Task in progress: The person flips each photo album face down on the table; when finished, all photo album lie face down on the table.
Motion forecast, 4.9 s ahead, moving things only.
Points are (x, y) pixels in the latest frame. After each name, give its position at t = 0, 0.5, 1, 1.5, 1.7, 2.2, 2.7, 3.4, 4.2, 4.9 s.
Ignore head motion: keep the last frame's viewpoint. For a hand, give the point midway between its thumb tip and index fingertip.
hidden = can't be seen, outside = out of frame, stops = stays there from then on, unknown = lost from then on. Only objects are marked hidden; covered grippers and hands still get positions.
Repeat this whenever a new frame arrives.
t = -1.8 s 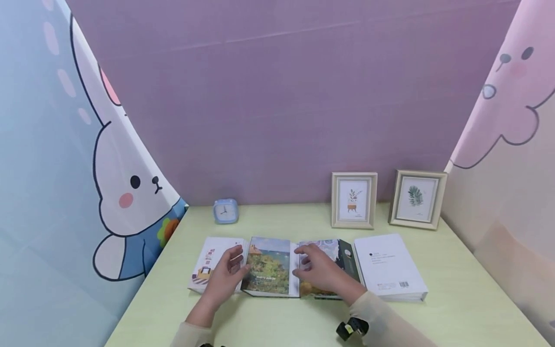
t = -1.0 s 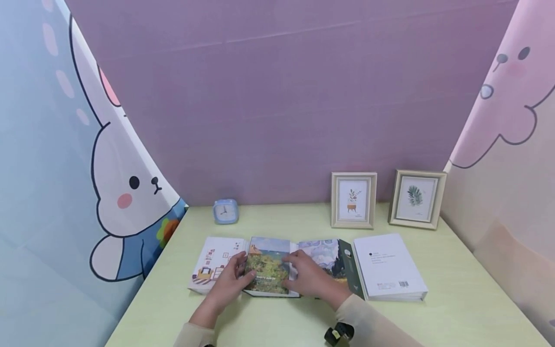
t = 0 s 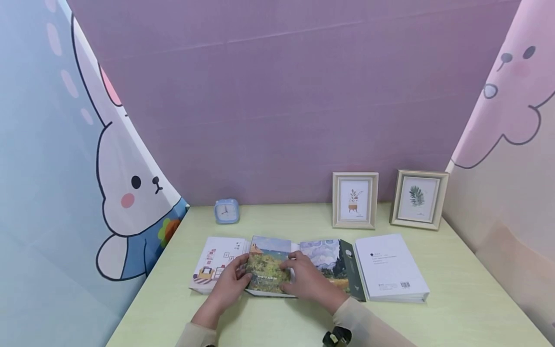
left hand: (248, 264) (249, 260) (247, 255) (247, 254) (247, 254) (249, 258) (252, 262) (256, 264) (262, 267) (266, 274)
right hand: (278, 278) (276, 277) (272, 273) (270, 270) (270, 270) (267, 266) (267, 265) (268, 264) (276, 259) (281, 260)

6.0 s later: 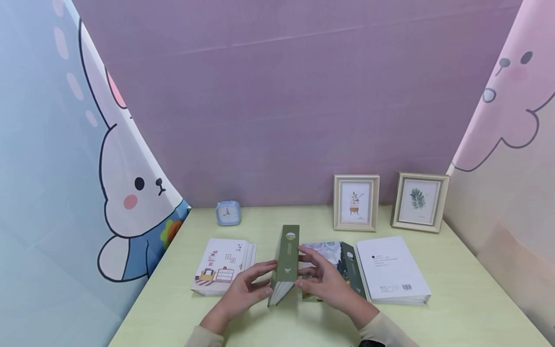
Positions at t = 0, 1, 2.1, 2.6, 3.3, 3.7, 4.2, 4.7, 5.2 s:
left hand: (271, 279) (271, 285) (270, 287) (268, 288) (266, 288) (266, 287) (267, 287) (266, 281) (258, 269)
right hand: (295, 265) (298, 266) (298, 274) (295, 278) (291, 282) (291, 286) (292, 285) (291, 281) (285, 271)

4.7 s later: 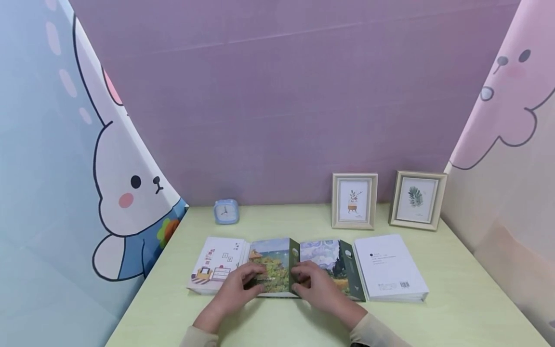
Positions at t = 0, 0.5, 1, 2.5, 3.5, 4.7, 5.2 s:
left hand: (264, 280) (256, 267) (235, 261) (197, 256) (197, 261) (200, 252) (199, 248)
right hand: (289, 279) (283, 269) (272, 267) (236, 281) (230, 290) (230, 282) (225, 281)

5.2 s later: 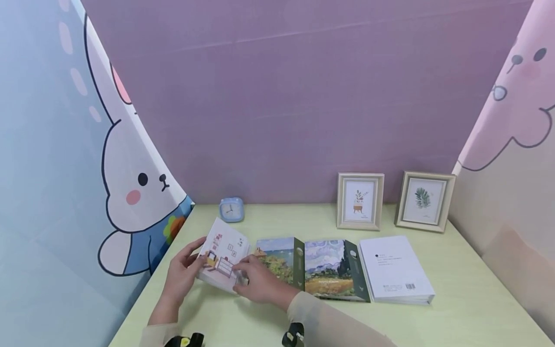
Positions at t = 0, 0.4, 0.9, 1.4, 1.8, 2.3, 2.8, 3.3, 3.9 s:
left hand: (204, 246) (204, 245) (206, 247) (214, 250) (220, 254) (222, 260) (219, 263) (218, 265) (217, 267)
right hand: (230, 279) (227, 277) (228, 270) (229, 260) (235, 250) (237, 254) (241, 257) (242, 261) (243, 266)

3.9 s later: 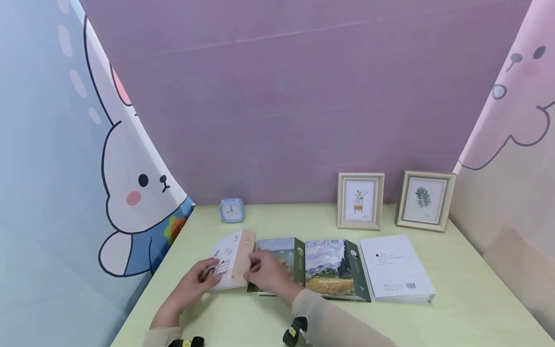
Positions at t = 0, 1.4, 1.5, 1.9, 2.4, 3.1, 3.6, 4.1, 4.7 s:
left hand: (218, 267) (216, 269) (215, 268) (213, 262) (223, 254) (234, 245) stops
right hand: (244, 267) (243, 278) (243, 276) (252, 268) (282, 258) (349, 250) (387, 243) (400, 244) (400, 243)

